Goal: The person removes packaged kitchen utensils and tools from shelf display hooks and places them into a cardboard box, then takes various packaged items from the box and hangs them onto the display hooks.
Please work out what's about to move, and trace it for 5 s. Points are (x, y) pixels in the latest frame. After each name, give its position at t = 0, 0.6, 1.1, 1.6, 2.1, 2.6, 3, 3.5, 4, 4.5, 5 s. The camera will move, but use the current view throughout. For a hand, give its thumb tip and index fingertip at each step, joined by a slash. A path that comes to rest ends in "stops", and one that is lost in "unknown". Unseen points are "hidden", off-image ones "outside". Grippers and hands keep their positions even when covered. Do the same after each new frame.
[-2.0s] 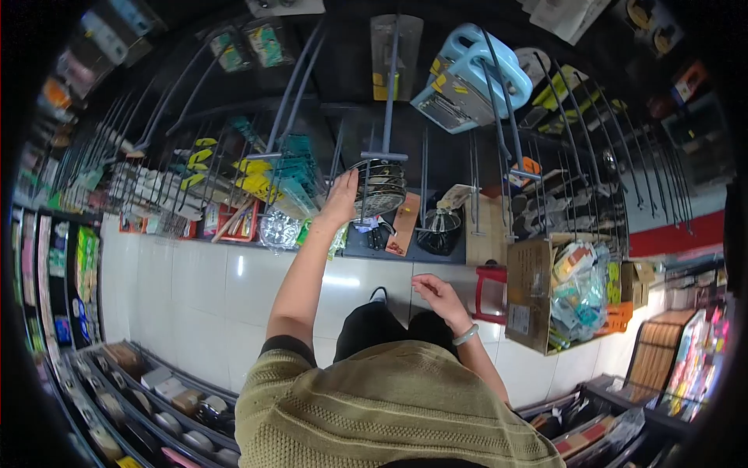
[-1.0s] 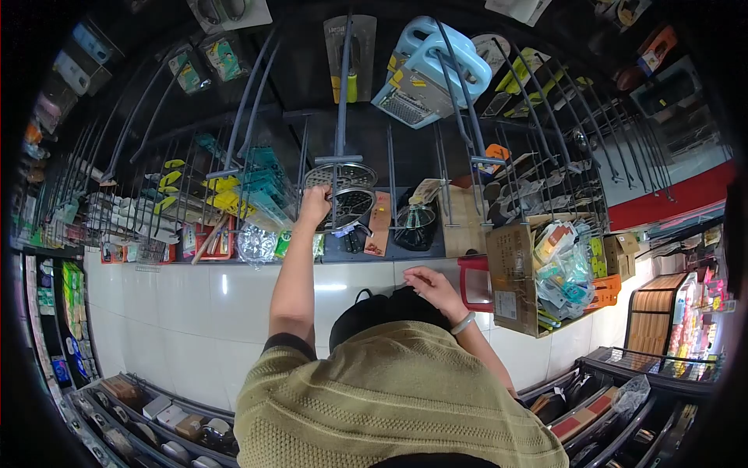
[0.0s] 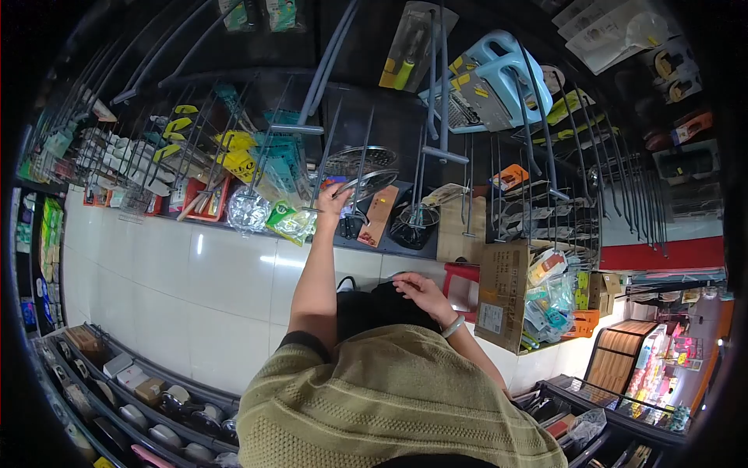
round perforated steel steamer plates: (367, 185) (363, 186) (361, 197) (358, 208) (357, 228) (375, 266) (511, 313) (546, 315) (557, 314) (525, 309) (521, 308)
left hand: (350, 191)/(346, 183) (348, 191)/(339, 183) (345, 192)/(329, 179) (338, 194)/(332, 191) (333, 211)/(328, 211) (357, 246)/(359, 236) (406, 261)/(407, 261) (450, 275)/(446, 280) (454, 273)/(449, 277) (452, 274)/(448, 277) (453, 281)/(449, 282)
right hand: (401, 285)/(395, 280) (398, 279)/(393, 275) (380, 188)/(382, 166) (372, 197)/(375, 192) (368, 216)/(370, 210) (398, 268)/(402, 262) (542, 338)/(545, 339) (569, 335)/(572, 332) (578, 335)/(579, 334) (541, 329)/(542, 326) (526, 330)/(533, 321)

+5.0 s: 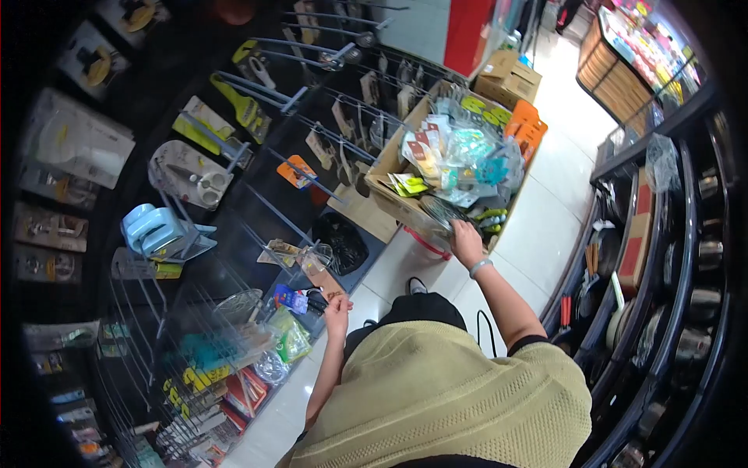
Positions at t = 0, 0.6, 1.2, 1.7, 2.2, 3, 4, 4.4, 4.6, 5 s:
left hand: (345, 297)/(349, 297) (361, 265)/(365, 264) (386, 266)/(385, 264) (378, 259)/(380, 257) (393, 232)/(398, 234) (467, 107)/(469, 100) outside outside outside outside
right hand: (457, 236)/(453, 222) (424, 231)/(426, 201) (433, 227)/(426, 208) (428, 230)/(425, 206) (460, 229)/(473, 207) (490, 207)/(512, 192) (502, 204)/(526, 188) (503, 207)/(524, 191) (506, 207)/(525, 192) (522, 199)/(538, 188)

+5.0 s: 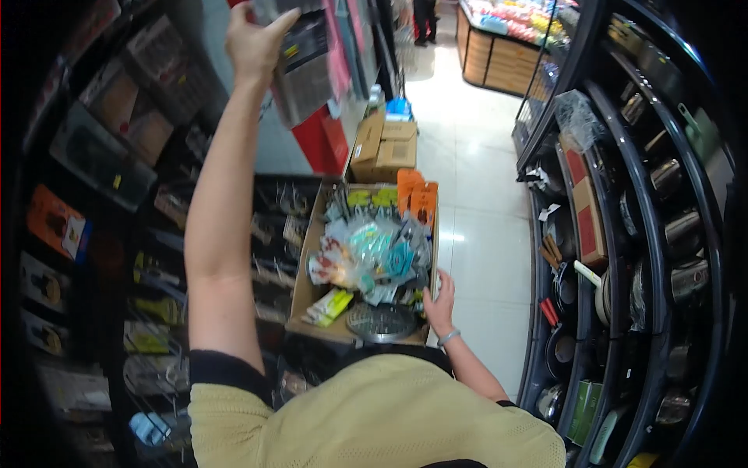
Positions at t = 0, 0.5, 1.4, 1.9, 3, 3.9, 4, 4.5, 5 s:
chopstick pack with dark label: (300, 49) (371, 199) (420, 256) (356, 313) (354, 305) stops
left hand: (297, 13)/(258, 9) (369, 217)/(350, 194) (409, 293)/(397, 274) (354, 315)/(353, 312) (354, 304)/(347, 307) (358, 314)/(345, 311) (361, 314)/(338, 311) (343, 328)/(337, 322) (343, 328)/(338, 325)
right hand: (428, 290)/(440, 271) (415, 268)/(437, 235) (423, 284)/(419, 270) (360, 302)/(368, 301) (407, 291)/(407, 290) (409, 282)/(408, 281) (409, 283)/(407, 281) (399, 281)/(398, 280) (383, 302)/(394, 298)

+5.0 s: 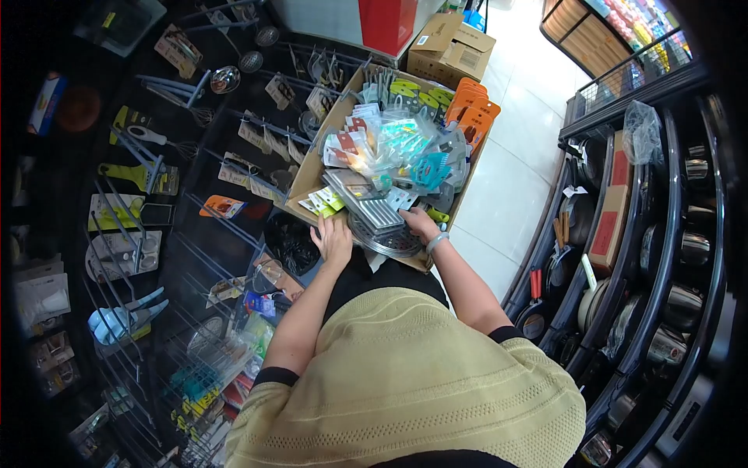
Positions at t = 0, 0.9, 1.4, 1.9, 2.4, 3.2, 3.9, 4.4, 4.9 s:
chopstick pack with dark label: (366, 201) (361, 198) (368, 202) (487, 198) (465, 174) (462, 178) (481, 199) (479, 194) (482, 104)
chopstick pack with silver and red label: hidden hidden hidden (473, 191) (445, 166) hidden hidden hidden hidden
left hand: (344, 227)/(340, 221) (363, 191)/(350, 196) (372, 218)/(352, 210) (429, 225)/(425, 213) (420, 206)/(416, 195) outside unknown
right hand: (398, 210)/(409, 209) (387, 212)/(390, 216) (399, 207)/(392, 210) (465, 203)/(462, 174) (439, 194)/(433, 157) (455, 199)/(450, 165) (467, 227)/(466, 194) (462, 221)/(468, 188) (459, 139)/(489, 105)

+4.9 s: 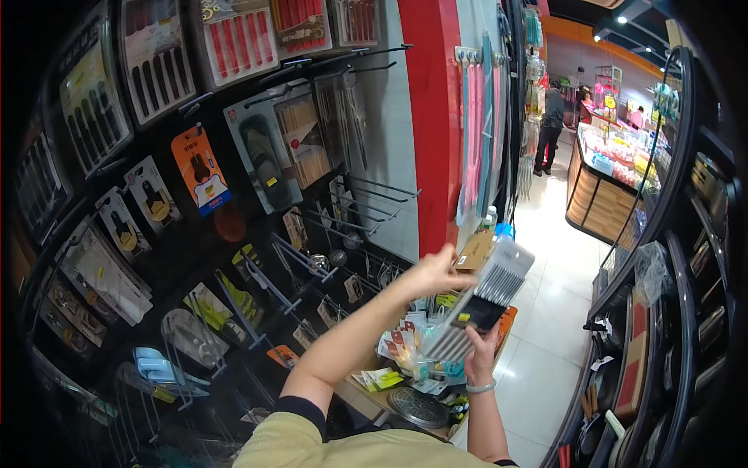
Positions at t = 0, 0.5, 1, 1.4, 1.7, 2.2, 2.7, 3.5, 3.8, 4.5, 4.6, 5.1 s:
chopstick pack with dark label: (479, 307) (424, 166) (401, 123) (380, 124) (375, 125) hidden hidden hidden hidden hidden hidden hidden
clear zip bag with teal card: (440, 339) (440, 339) (440, 339) (440, 339) (440, 339) (440, 339) (439, 341) (444, 338) (432, 337) (375, 372) (369, 371) (346, 386)
clear zip bags with teal cards: hidden hidden hidden hidden hidden hidden hidden (443, 339) (429, 338) (367, 375) (363, 375) (342, 395)
left hand: (474, 283)/(454, 262) (424, 167)/(413, 163) (403, 118)/(388, 120) (381, 122)/(364, 122) (379, 128)/(350, 123) (445, 299)/(442, 302) (381, 408)/(380, 410) (370, 416)/(370, 417) (391, 378)/(380, 366) (339, 372)/(352, 368) (336, 372)/(347, 368) (313, 403)/(320, 397)
right hand: (467, 329)/(489, 307) (463, 326)/(484, 305) (460, 363)/(470, 348) (460, 369)/(469, 357) (460, 372)/(463, 363) (468, 376)/(462, 376) (454, 330)/(472, 329) (463, 328)/(466, 331) (456, 327)/(456, 332) (388, 357)/(390, 354) (373, 366)/(385, 354) (337, 408)/(342, 382)

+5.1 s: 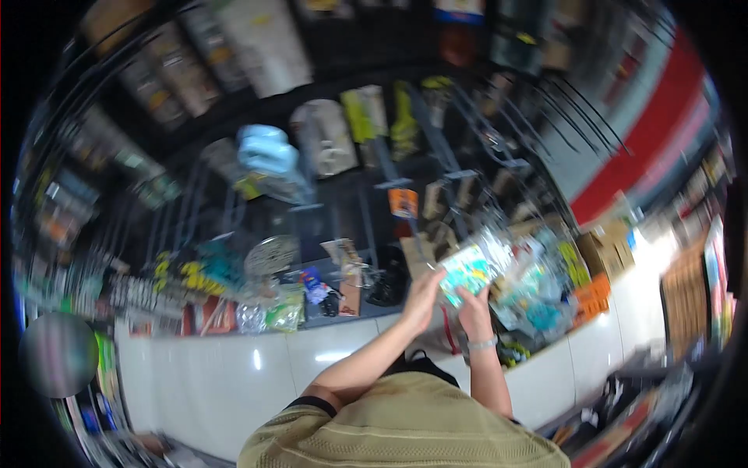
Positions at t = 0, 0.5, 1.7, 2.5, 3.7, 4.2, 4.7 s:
clear zip bag with teal card: (467, 270) (280, 340) (117, 291) (146, 216) (121, 293) (120, 287) (132, 236)
clear zip bags with teal cards: (471, 278) (412, 297) (251, 328) (246, 296) (207, 307) (216, 305) (225, 295)
left hand: (441, 272)/(448, 268) (289, 341)/(293, 326) (126, 301)/(133, 296) (146, 223)/(152, 220) (121, 291)/(128, 291) (114, 283)/(122, 286) (124, 232)/(129, 230)
right hand: (457, 290)/(473, 265) (414, 315)/(412, 291) (249, 346)/(255, 320) (248, 304)/(249, 294) (208, 312)/(205, 305) (217, 311)/(215, 304) (228, 295)/(225, 293)

